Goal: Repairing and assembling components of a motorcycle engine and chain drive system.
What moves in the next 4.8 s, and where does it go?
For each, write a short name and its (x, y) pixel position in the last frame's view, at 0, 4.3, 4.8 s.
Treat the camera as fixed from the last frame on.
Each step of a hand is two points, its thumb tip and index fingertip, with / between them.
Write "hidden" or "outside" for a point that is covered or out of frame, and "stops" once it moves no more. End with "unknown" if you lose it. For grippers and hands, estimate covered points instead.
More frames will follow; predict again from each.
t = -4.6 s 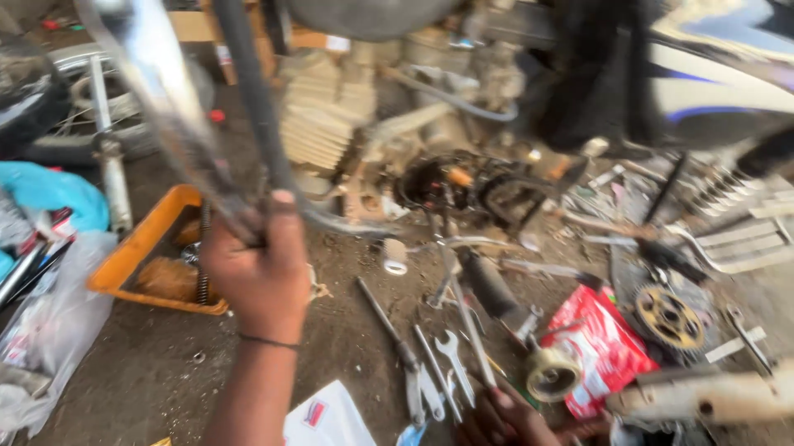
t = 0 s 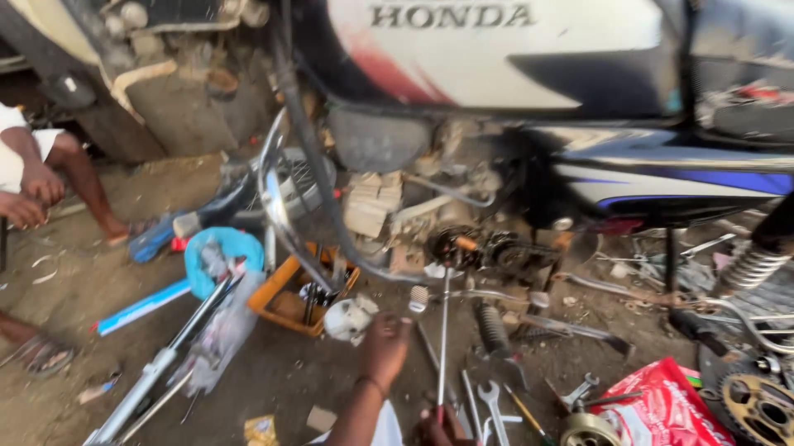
T-handle socket wrench with red grip: (443, 347) (419, 408) (419, 408)
steel hammer with metal handle: (159, 404) (139, 380) (154, 386)
left hand: (407, 321)/(398, 319) (185, 374)/(174, 364) (180, 360)/(181, 358)

